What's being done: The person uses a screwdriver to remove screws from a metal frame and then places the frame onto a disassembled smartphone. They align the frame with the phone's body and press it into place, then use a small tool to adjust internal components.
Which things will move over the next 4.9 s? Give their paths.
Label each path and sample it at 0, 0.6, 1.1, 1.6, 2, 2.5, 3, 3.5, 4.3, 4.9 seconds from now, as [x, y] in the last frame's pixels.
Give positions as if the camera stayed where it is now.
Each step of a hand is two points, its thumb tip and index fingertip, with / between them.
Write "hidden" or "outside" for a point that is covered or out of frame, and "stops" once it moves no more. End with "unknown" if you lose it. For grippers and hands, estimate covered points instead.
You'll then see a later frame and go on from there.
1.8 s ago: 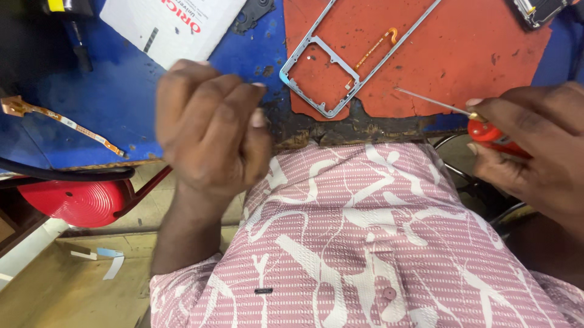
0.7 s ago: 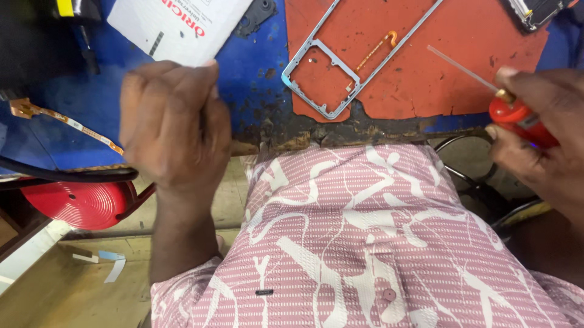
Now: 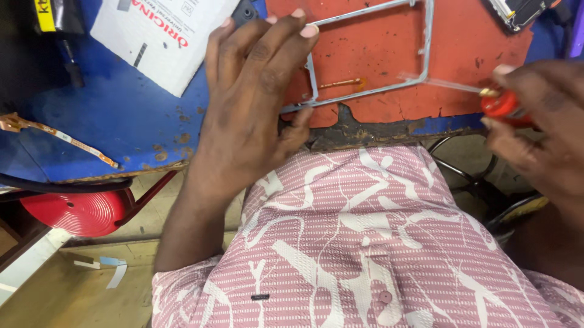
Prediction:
light blue metal phone frame: [342, 56] [346, 58] [345, 60] [348, 62] [347, 58] [346, 58] [346, 58] [346, 54] [362, 66] [276, 48]
red-handled screwdriver: [500, 103] [485, 113] [481, 113] [479, 115] [461, 116] [444, 122] [445, 122] [446, 120] outside hidden
disassembled smartphone: [518, 11] [518, 11] [518, 11] [518, 11] [518, 11] [518, 11] [518, 11] [518, 11] [518, 11] outside
left hand: [307, 103]/[301, 37] [298, 110]/[300, 42] stops
right hand: [490, 115]/[505, 79] [476, 121]/[481, 84] [477, 118]/[479, 84] [469, 126]/[477, 87] [464, 116]/[463, 87] [441, 131]/[446, 91] [436, 138]/[448, 93] [442, 135]/[450, 91] [570, 38]/outside [492, 43]/outside

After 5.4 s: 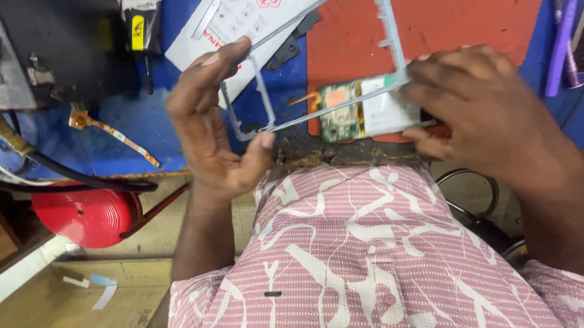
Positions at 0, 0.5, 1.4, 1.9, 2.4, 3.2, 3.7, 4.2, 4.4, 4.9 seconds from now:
light blue metal phone frame: [312, 64] [372, 95] [491, 5] [486, 8] [440, 51] [389, 104] [386, 105] stops
disassembled smartphone: [383, 108] [371, 103] stops
white printed paper packet: [233, 32] [233, 32] hidden hidden [157, 53] [187, 68] stops
left hand: [269, 124]/[209, 70] [330, 136]/[332, 91] [211, 34]/[216, 36] unknown
right hand: [410, 138]/[406, 91] [421, 138]/[439, 87] [510, 45]/[511, 51] [494, 39]/[506, 52] [469, 98]/[477, 71] [416, 148]/[399, 126] [414, 149]/[398, 129] [415, 158]/[393, 132] [410, 151]/[396, 135] [409, 150]/[394, 133]

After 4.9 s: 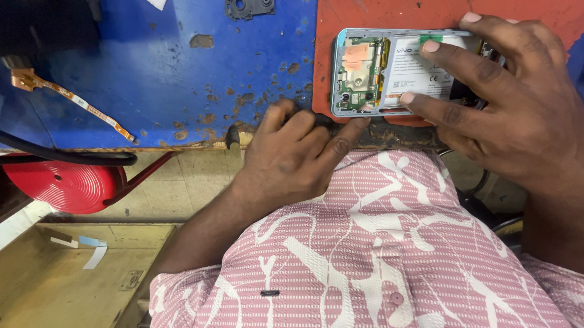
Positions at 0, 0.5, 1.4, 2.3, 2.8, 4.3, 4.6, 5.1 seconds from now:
light blue metal phone frame: [409, 73] [408, 74] [407, 57] [404, 54] [402, 53] [436, 45] stops
black plastic motherboard cover: [250, 7] [250, 7] [250, 7] hidden hidden outside [213, 3] [241, 3]
left hand: [329, 141]/[362, 115] [331, 145]/[363, 112] [327, 128]/[352, 98] [337, 124]/[363, 95] [335, 126]/[359, 91] outside outside [245, 12]/outside
right hand: [431, 129]/[418, 108] [435, 127]/[415, 107] [437, 116]/[421, 91] [433, 114]/[418, 91] [431, 109]/[417, 86] [431, 96]/[498, 38] [429, 96]/[493, 38] [427, 101]/[493, 45]

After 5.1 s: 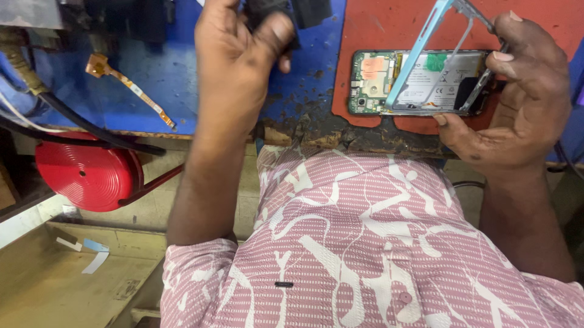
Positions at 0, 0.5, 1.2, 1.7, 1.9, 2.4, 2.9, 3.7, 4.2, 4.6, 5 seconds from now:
light blue metal phone frame: [447, 62] [447, 62] [449, 66] [448, 67] [443, 64] [448, 64] [432, 88] [425, 87] stops
disassembled smartphone: [418, 83] [418, 83] [418, 83] [432, 80] [430, 81] [433, 81] [429, 82] [424, 89] stops
black plastic motherboard cover: [285, 16] [339, 64] [386, 85] [388, 79] [386, 80] [391, 80] [389, 81] [381, 87] stops
left hand: [288, 23]/outside [354, 100]/[339, 19] [380, 121]/[401, 37] [382, 124]/[391, 33] [382, 117]/[390, 35] [385, 116]/[384, 29] [364, 122]/[356, 27] [364, 125]/[367, 49] [365, 127]/[366, 47] [363, 126]/[368, 41] [359, 125]/[364, 45]
right hand: [438, 112]/[497, 63] [443, 108]/[503, 58] [449, 112]/[508, 65] [451, 113]/[508, 66] [450, 114]/[502, 66] [459, 104]/[487, 65] [453, 131]/[454, 85] [444, 126]/[442, 83] [448, 128]/[446, 83] [446, 132]/[453, 81] [446, 131]/[444, 86]

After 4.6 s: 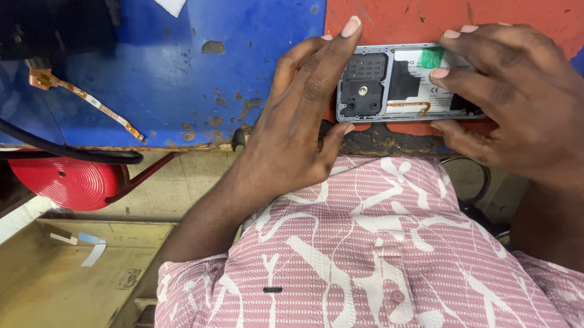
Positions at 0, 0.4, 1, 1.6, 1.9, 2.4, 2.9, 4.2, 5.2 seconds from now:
light blue metal phone frame: [411, 82] [409, 82] [410, 90] [422, 94] [421, 93] [402, 86] [398, 86] [416, 33] [491, 73]
disassembled smartphone: [411, 82] [409, 82] [410, 90] [422, 94] [421, 93] [402, 86] [398, 86] [422, 72] [482, 85]
black charging cable: hidden hidden hidden [549, 106] [548, 103] outside outside [473, 135] [475, 141]
left hand: [347, 127]/[341, 44] [343, 125]/[338, 47] [341, 130]/[359, 58] [356, 140]/[380, 111] [355, 135]/[378, 104] [381, 113]/[377, 83] [375, 106]/[379, 81] [388, 79]/[387, 42] [437, 98]/[471, 52]
right hand: [437, 126]/[442, 74] [436, 124]/[433, 78] [419, 141]/[419, 105] [396, 154]/[390, 129] [393, 149]/[385, 124] [418, 101]/[423, 88] [411, 99]/[421, 93] [460, 64]/[495, 47] [489, 88]/[536, 53]

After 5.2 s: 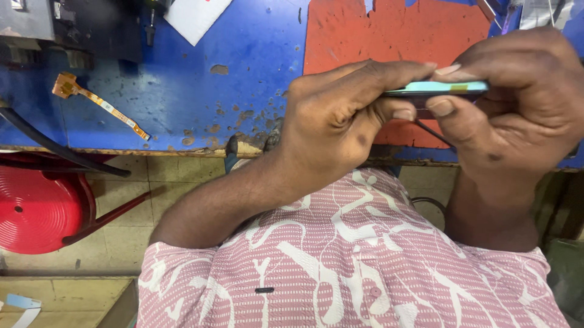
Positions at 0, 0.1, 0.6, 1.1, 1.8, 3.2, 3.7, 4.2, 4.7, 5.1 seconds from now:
light blue metal phone frame: [438, 87] [438, 87] [440, 96] [462, 86] [438, 42] [352, 84] [348, 89] [351, 76] [384, 88] [383, 105]
disassembled smartphone: [433, 98] [434, 100] [438, 102] [451, 97] [430, 78] [352, 88] [348, 92] [351, 81] [384, 88] [383, 105]
black charging cable: [434, 134] [438, 138] [425, 136] [429, 138] [426, 144] hidden hidden [449, 119] [562, 174] hidden
left hand: [408, 100]/[427, 68] [410, 108]/[420, 74] [398, 100]/[418, 77] [420, 113]/[432, 74] [381, 88]/[393, 59] [334, 94]/[335, 84] [341, 102]/[339, 92] [321, 82]/[323, 67] [315, 114]/[327, 62] [355, 110]/[383, 65]
right hand: [438, 103]/[462, 81] [442, 101]/[467, 81] [420, 110]/[446, 78] [446, 97]/[477, 74] [443, 96]/[483, 35] [394, 121]/[417, 97] [380, 114]/[404, 92] [391, 108]/[416, 92] [406, 104]/[420, 97] [425, 116]/[436, 100]

